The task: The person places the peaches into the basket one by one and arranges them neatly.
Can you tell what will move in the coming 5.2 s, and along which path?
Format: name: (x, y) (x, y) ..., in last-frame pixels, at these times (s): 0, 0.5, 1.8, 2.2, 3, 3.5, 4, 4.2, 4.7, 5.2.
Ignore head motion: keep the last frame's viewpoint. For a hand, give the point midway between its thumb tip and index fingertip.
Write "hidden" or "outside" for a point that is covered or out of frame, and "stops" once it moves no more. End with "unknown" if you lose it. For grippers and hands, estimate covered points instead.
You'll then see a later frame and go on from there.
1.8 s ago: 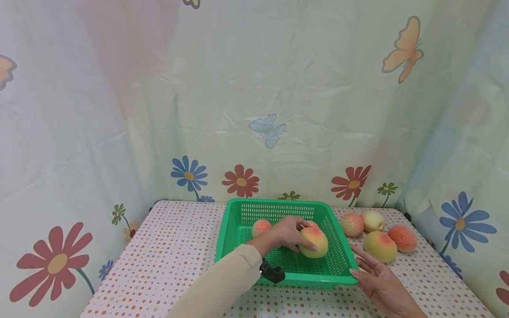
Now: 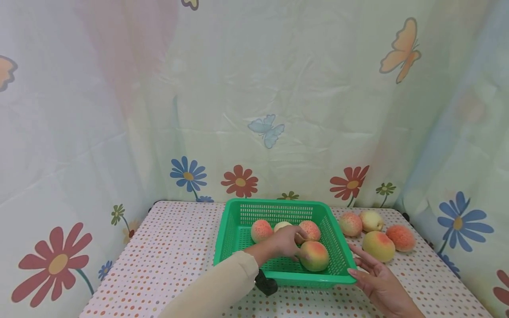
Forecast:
left hand: (319, 249) (312, 240) (278, 236) (262, 233) (234, 241) (228, 245) stops
right hand: (360, 254) (358, 252) (365, 243) (371, 240) (386, 236) (392, 234) stops

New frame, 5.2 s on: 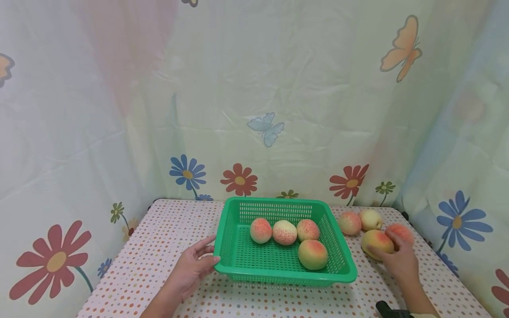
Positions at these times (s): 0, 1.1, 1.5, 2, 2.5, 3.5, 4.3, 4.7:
large yellow peach with red tip: (377, 245) (375, 245) (374, 246) (370, 245) (368, 243) (363, 238) (351, 235) (345, 234)
right hand: (391, 236) (387, 238) (384, 239) (380, 239) (379, 239) (374, 232) (361, 229) (355, 226)

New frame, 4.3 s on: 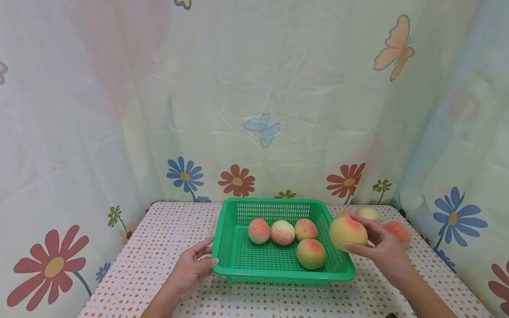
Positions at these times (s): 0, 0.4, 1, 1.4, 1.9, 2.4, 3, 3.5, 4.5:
large yellow peach with red tip: (348, 234) (342, 233) (329, 229) (316, 225) (302, 222) (291, 219) (274, 218) (261, 223) (244, 236)
right hand: (358, 227) (353, 224) (339, 221) (326, 219) (313, 217) (301, 215) (285, 215) (271, 219) (253, 233)

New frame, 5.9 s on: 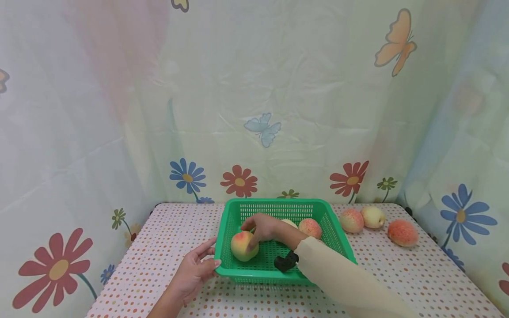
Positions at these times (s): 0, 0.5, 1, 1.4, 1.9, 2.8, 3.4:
right hand: (255, 241) (259, 237) (271, 227) (284, 218) (307, 210) (359, 209) (379, 216)

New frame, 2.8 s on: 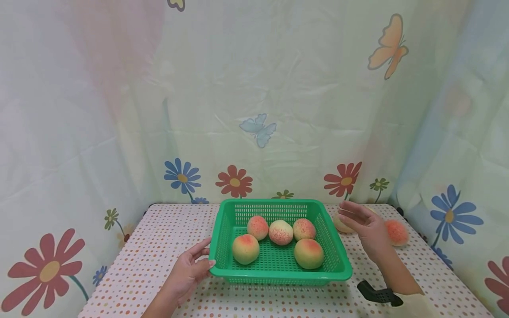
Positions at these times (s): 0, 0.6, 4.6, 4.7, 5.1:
right hand: (353, 209) (372, 216) unknown

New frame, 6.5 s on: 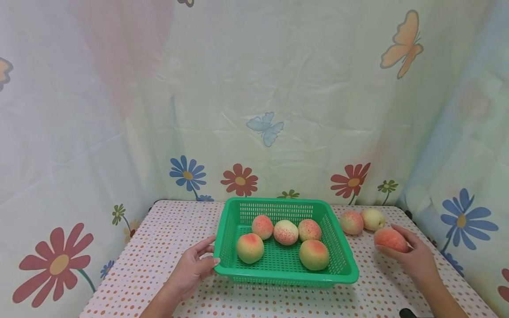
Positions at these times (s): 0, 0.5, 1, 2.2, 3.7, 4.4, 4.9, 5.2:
reddish-orange peach: (391, 241) (383, 240) (377, 238) (345, 233) (306, 238) (291, 240) (284, 244) (282, 244)
right hand: (398, 233) (389, 233) (383, 230) (352, 227) (313, 233) (299, 236) (290, 242) (288, 243)

